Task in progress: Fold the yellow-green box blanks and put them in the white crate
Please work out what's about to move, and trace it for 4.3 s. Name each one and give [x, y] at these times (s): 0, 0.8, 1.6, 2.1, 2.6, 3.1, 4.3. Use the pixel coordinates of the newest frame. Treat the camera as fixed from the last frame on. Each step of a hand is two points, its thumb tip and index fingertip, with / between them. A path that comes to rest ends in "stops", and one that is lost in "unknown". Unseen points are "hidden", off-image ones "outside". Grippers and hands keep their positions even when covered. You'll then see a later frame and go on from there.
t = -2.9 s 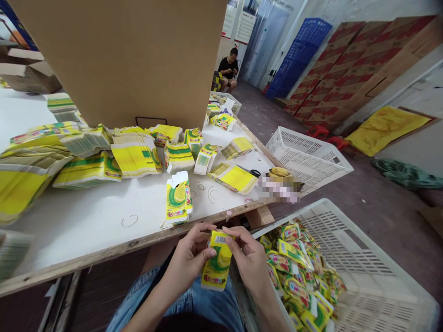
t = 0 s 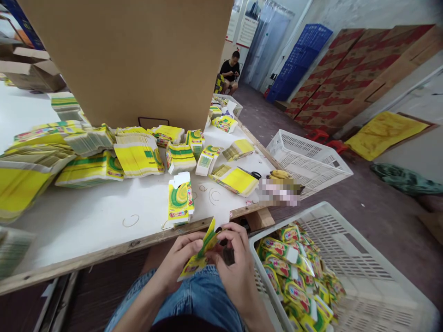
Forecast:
yellow-green box blank: [201, 252] [207, 249] [214, 240] [213, 242] [213, 241] [214, 243] [223, 261]
left hand: [204, 240]/[210, 237] [209, 243]/[215, 239] [211, 238]/[216, 229] [208, 238]/[213, 229] [209, 240]/[211, 233] [211, 238]/[209, 224] [222, 263]/[218, 225]
right hand: [215, 248]/[216, 241] [218, 243]/[216, 237] [219, 238]/[216, 243] [218, 241]/[215, 246] [217, 243]/[209, 241] [222, 237]/[224, 227] [234, 233]/[235, 218]

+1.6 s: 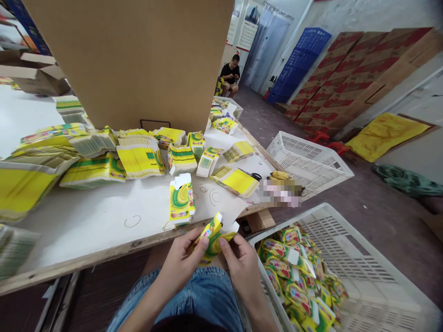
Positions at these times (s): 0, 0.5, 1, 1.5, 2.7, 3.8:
yellow-green box blank: [215, 240] [213, 241] [213, 241] [214, 243] [223, 260] [220, 261]
left hand: [211, 238]/[217, 229] [208, 238]/[213, 229] [210, 240]/[211, 233] [212, 238]/[209, 224] [222, 262]/[218, 225] [220, 253]/[220, 230]
right hand: [220, 238]/[216, 243] [219, 241]/[215, 247] [217, 243]/[210, 241] [222, 237]/[224, 227] [234, 234]/[235, 218] [226, 237]/[222, 232]

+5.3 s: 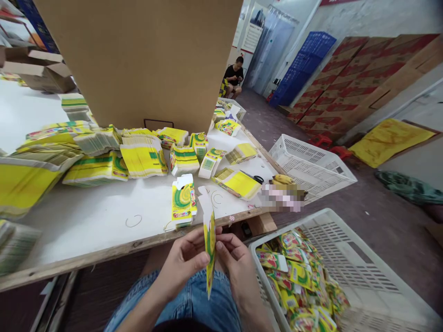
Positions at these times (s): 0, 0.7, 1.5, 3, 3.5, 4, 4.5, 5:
yellow-green box blank: [210, 245] [206, 237] [214, 267] [213, 255] [216, 260] hidden hidden hidden
yellow-green box blank: [183, 198] [183, 198] [183, 198] [183, 198] [183, 198] [184, 199] [216, 222] [225, 223]
left hand: [209, 255]/[217, 228] [205, 236]/[197, 218] [213, 266]/[208, 240] [213, 253]/[216, 227] [219, 255]/[217, 229] [187, 218]/[188, 204] [209, 256]/[225, 253] [221, 255]/[229, 259]
right hand: [215, 242]/[213, 242] [212, 240]/[215, 238] [226, 243]/[225, 237] [218, 241]/[219, 228] [220, 237]/[219, 228] [264, 235]/[266, 231] [230, 232]/[225, 230] [222, 235]/[223, 234]

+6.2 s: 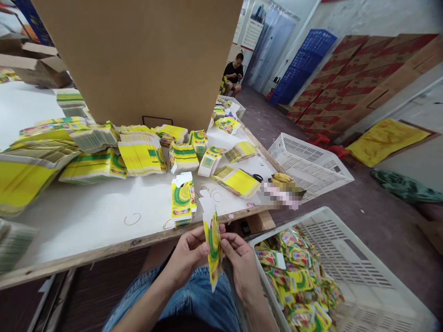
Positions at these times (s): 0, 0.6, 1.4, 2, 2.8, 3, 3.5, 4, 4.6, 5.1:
yellow-green box blank: [213, 245] [209, 243] [212, 233] [209, 237] [216, 254] [218, 263] [218, 258] [214, 257] [215, 262] hidden
left hand: [211, 247]/[221, 227] [209, 232]/[215, 228] [217, 241]/[221, 234] [209, 234]/[209, 224] [213, 250]/[214, 226] [218, 259]/[214, 238] [218, 254]/[214, 224] [213, 251]/[219, 231] [216, 250]/[216, 231] [184, 220]/[184, 198]
right hand: [220, 240]/[218, 238] [221, 238]/[220, 237] [213, 236]/[206, 240] [212, 238]/[211, 246] [224, 240]/[222, 229] [226, 238]/[224, 244] [229, 235]/[227, 220] [218, 247]/[219, 232] [224, 238]/[219, 230] [274, 229]/[272, 223]

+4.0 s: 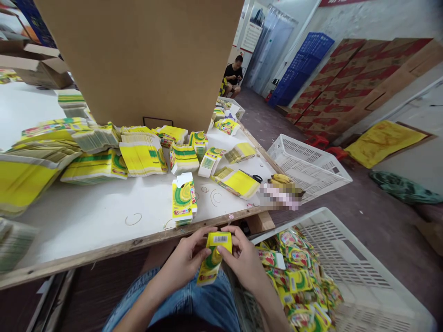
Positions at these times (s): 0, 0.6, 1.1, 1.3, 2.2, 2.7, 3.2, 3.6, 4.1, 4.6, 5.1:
yellow-green box blank: [184, 196] [184, 196] [184, 198] [184, 198] [201, 238] [206, 244] [203, 255] [204, 256] [215, 239] [218, 264] [216, 248]
left hand: [213, 250]/[220, 231] [217, 249]/[216, 230] [185, 220]/[185, 198] [181, 218]/[182, 199] [201, 237]/[210, 225] [205, 244]/[217, 231] [211, 247]/[221, 239] [212, 245]/[221, 239] [212, 238]/[208, 219] [218, 255]/[215, 237] [215, 244]/[216, 228]
right hand: [218, 247]/[219, 232] [224, 237]/[219, 229] [273, 228]/[271, 223] [252, 229]/[248, 226] [215, 240]/[212, 244] [218, 240]/[220, 233] [217, 243]/[216, 243] [219, 245]/[215, 232] [221, 234]/[220, 232] [229, 237]/[223, 250] [227, 241]/[221, 227]

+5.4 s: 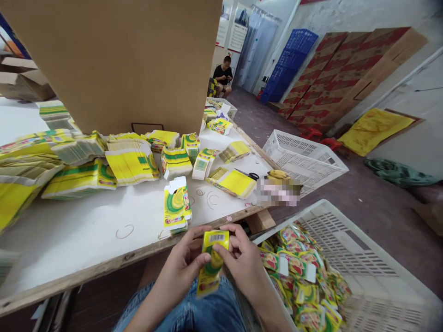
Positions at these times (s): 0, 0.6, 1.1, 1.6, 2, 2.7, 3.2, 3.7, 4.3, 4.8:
yellow-green box blank: [213, 261] [291, 242] hidden hidden hidden hidden hidden hidden hidden hidden
yellow-green box blank: [176, 203] [176, 203] [178, 204] [208, 247] [199, 256] [198, 266] [210, 247] [217, 273] [215, 265] [217, 268]
left hand: [214, 251]/[214, 230] [192, 228]/[191, 209] [172, 225]/[182, 219] [201, 240]/[212, 226] [200, 241]/[219, 237] [209, 249]/[218, 244] [209, 244]/[206, 228] [215, 270]/[212, 248] [215, 259]/[217, 235] [219, 261]/[217, 239]
right hand: [217, 245]/[219, 231] [281, 234]/[283, 227] [228, 226]/[217, 229] [218, 244]/[221, 241] [221, 246]/[225, 232] [214, 258]/[215, 240] [219, 243]/[218, 247] [227, 247]/[224, 251] [222, 249]/[221, 235] [223, 245]/[220, 237]

